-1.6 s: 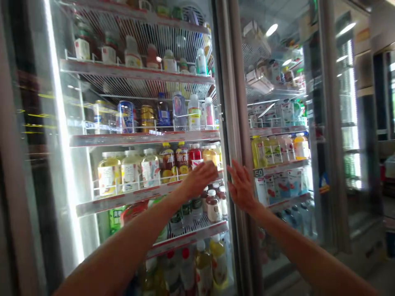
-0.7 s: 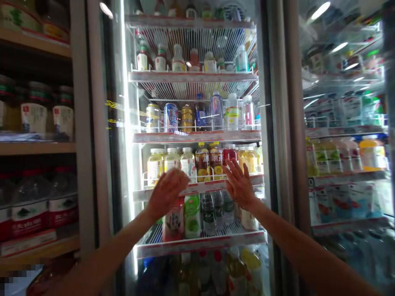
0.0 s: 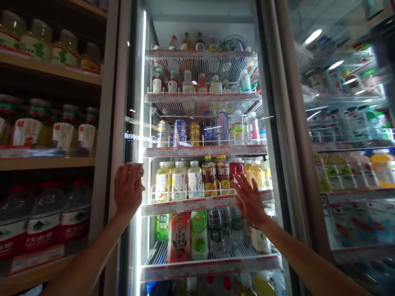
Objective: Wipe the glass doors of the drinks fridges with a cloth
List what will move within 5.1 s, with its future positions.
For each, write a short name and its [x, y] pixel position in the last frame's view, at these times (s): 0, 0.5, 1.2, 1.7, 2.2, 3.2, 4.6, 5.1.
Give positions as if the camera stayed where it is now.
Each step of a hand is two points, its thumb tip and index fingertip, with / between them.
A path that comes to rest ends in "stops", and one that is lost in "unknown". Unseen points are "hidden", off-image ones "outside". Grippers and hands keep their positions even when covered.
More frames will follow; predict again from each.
small pale wiping cloth: [135, 169] [157, 166] [163, 157] [183, 142] [203, 150] [267, 209] [202, 238] [147, 216]
left hand: [149, 185]/[154, 172] [163, 179]/[168, 166] [166, 167]/[168, 155] [193, 157]/[197, 145] [209, 164]/[214, 152] [263, 216]/[274, 211] [195, 245]/[208, 242] [145, 234]/[159, 225]
right hand: [237, 195]/[231, 181] [237, 195]/[231, 181] [236, 196]/[233, 182] [237, 196]/[233, 182] [246, 191]/[248, 175] [289, 211]/[290, 193] [232, 208]/[227, 191] [220, 209]/[214, 195]

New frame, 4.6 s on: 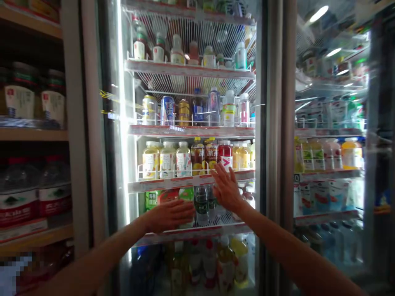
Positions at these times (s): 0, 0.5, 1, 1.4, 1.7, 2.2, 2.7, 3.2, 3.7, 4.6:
small pale wiping cloth: [186, 210] [131, 192] [119, 174] [123, 158] [154, 168] [144, 121] [129, 110] [148, 113] [166, 115] [234, 117]
left hand: [180, 216]/[192, 213] [130, 208]/[144, 200] [123, 193]/[131, 178] [129, 175]/[136, 162] [150, 175]/[163, 169] [148, 135]/[153, 121] [140, 121]/[137, 103] [154, 124]/[154, 109] [170, 126]/[170, 112] [174, 156]/[158, 132]
right hand: [216, 184]/[212, 168] [205, 186]/[199, 172] [205, 185]/[198, 172] [205, 185]/[198, 172] [205, 185]/[199, 172] [204, 150]/[200, 134] [205, 151]/[202, 135] [205, 151]/[201, 135] [205, 151]/[203, 135] [222, 125]/[226, 111]

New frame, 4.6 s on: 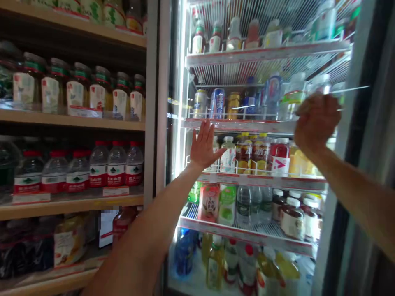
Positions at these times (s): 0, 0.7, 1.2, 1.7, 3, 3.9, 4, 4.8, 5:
small pale wiping cloth: [312, 105] [257, 117] [250, 132] [250, 141] [297, 173] [260, 184] [243, 209] [337, 193] [308, 223]
left hand: [226, 150]/[213, 124] [224, 146]/[213, 122] [224, 147]/[212, 124] [223, 149]/[212, 129] [226, 167]/[221, 150] [223, 174]/[222, 158] [223, 176]/[222, 160] [222, 188]/[222, 173] [223, 193]/[223, 179]
right hand: [291, 116]/[298, 98] [262, 127]/[259, 112] [251, 143]/[246, 129] [257, 153]/[252, 137] [296, 184]/[290, 167] [264, 199]/[255, 185] [254, 209]/[241, 199] [329, 207]/[336, 191] [312, 230]/[306, 214]

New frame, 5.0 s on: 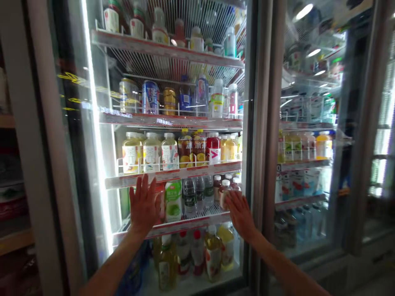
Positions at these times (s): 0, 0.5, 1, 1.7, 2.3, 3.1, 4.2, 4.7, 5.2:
small pale wiping cloth: [229, 198] [195, 196] [178, 190] [151, 235] [104, 209] [157, 221] [208, 208] [242, 200] [232, 193]
left hand: [159, 193]/[155, 179] [155, 212]/[156, 197] [146, 221]/[150, 205] [123, 234]/[115, 215] [71, 257]/[66, 232] [117, 238]/[114, 216] [190, 215]/[192, 198] unknown
right hand: [232, 202]/[226, 192] [201, 202]/[190, 194] [182, 206]/[171, 197] [158, 234]/[143, 229] [110, 224]/[92, 218] [164, 226]/[150, 220] [210, 212]/[202, 204] [242, 205]/[239, 192] [231, 198]/[226, 186]

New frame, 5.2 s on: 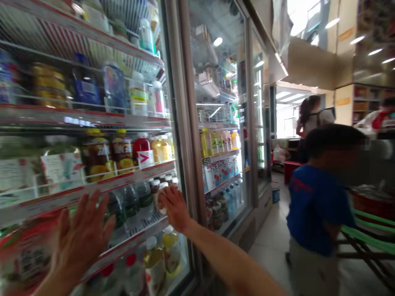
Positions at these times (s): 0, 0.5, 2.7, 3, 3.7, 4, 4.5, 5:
small pale wiping cloth: [164, 197] [165, 183] hidden [15, 122] [82, 100] [108, 103] [164, 125] [149, 150]
left hand: [110, 218]/[104, 196] [98, 215]/[95, 193] unknown
right hand: [164, 202]/[156, 192] [169, 192]/[163, 179] [159, 166]/[165, 150] [159, 166]/[164, 150] [161, 165]/[164, 149] [166, 164]/[167, 148] [174, 150]/[179, 132] [170, 157]/[171, 140]

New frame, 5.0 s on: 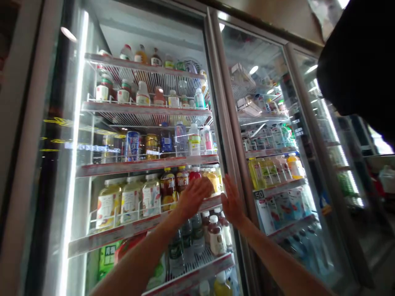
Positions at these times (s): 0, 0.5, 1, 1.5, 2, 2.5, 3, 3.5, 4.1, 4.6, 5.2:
small pale wiping cloth: [206, 186] [180, 208] [112, 190] [78, 213] [95, 229] [140, 236] [129, 186] [109, 160] [136, 166] [218, 192] [189, 186]
left hand: [201, 199]/[211, 190] [171, 212]/[183, 203] [120, 206]/[125, 190] [99, 228]/[98, 210] [101, 244]/[102, 227] [121, 246]/[134, 229] [113, 196]/[124, 182] [115, 170]/[116, 157] [139, 186]/[124, 166] [144, 203]/[132, 182] [144, 230]/[138, 210]
right hand: [224, 195]/[225, 179] [210, 197]/[209, 182] [189, 200]/[185, 185] [188, 202]/[187, 185] [188, 205]/[185, 190] [194, 210]/[191, 195] [191, 204]/[187, 189] [196, 201]/[190, 188] [138, 180]/[134, 168] [220, 197]/[218, 184] [192, 197]/[183, 187]

